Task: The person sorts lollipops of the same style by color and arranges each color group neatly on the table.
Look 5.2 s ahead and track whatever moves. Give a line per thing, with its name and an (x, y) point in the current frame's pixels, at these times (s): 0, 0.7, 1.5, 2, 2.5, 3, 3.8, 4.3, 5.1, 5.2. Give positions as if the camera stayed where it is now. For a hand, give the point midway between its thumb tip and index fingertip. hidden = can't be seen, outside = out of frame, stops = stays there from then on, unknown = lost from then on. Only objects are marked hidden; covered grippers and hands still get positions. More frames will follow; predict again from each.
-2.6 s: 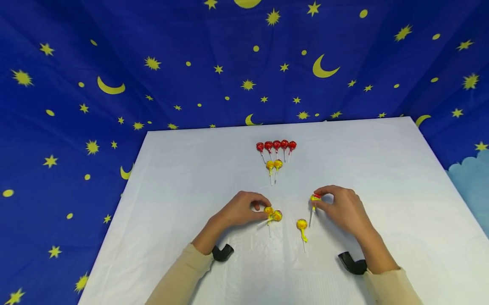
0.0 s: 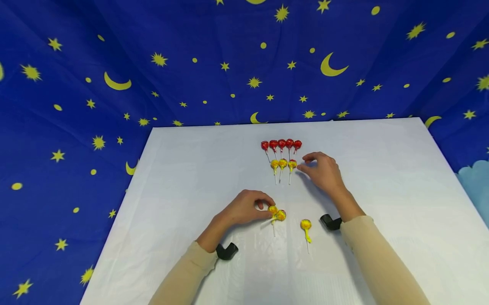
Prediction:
yellow lollipop: (273, 210) (273, 210) (273, 211) (272, 210) (273, 209) (270, 205) (266, 184) (266, 174) (267, 165) (267, 165)
left hand: (272, 211) (272, 211) (272, 212) (271, 211) (271, 211) (268, 205) (264, 183) (264, 173) (265, 164) (265, 164)
right hand: (299, 164) (305, 182) (306, 214) (304, 226) stops

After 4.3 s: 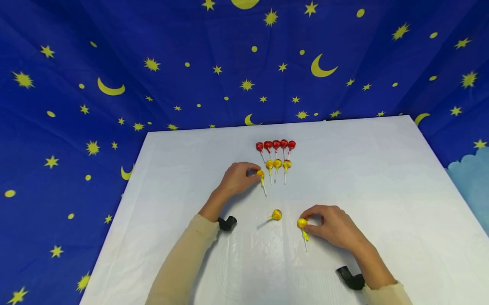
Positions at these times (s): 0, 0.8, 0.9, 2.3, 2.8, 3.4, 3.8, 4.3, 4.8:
left hand: (259, 174) (260, 165) (260, 165) (255, 167) (257, 173) (266, 192) (273, 204) (278, 214) (276, 217)

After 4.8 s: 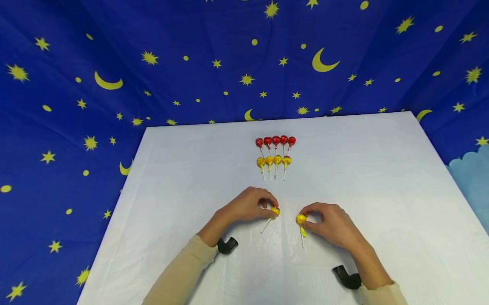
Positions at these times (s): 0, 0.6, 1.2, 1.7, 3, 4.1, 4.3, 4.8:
yellow lollipop: (301, 219) (301, 217) (302, 200) (301, 184) (297, 161) stops
yellow lollipop: (275, 212) (275, 212) (275, 212) (275, 211) (275, 211) (275, 208) (273, 204) (260, 183)
left hand: (275, 213) (274, 213) (274, 212) (274, 213) (274, 212) (274, 209) (272, 205) (260, 184)
right hand: (298, 221) (298, 218) (301, 201) (300, 185) (296, 161) stops

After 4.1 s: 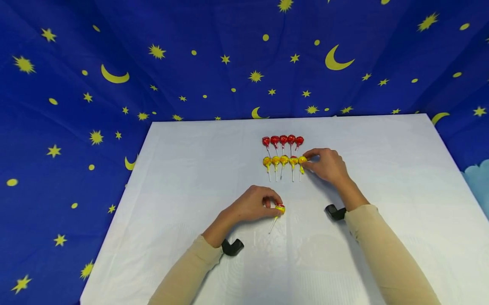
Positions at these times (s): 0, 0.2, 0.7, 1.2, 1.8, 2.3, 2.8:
yellow lollipop: (280, 209) (278, 206) (266, 183) (255, 161) stops
left hand: (280, 210) (278, 207) (266, 184) (253, 161) stops

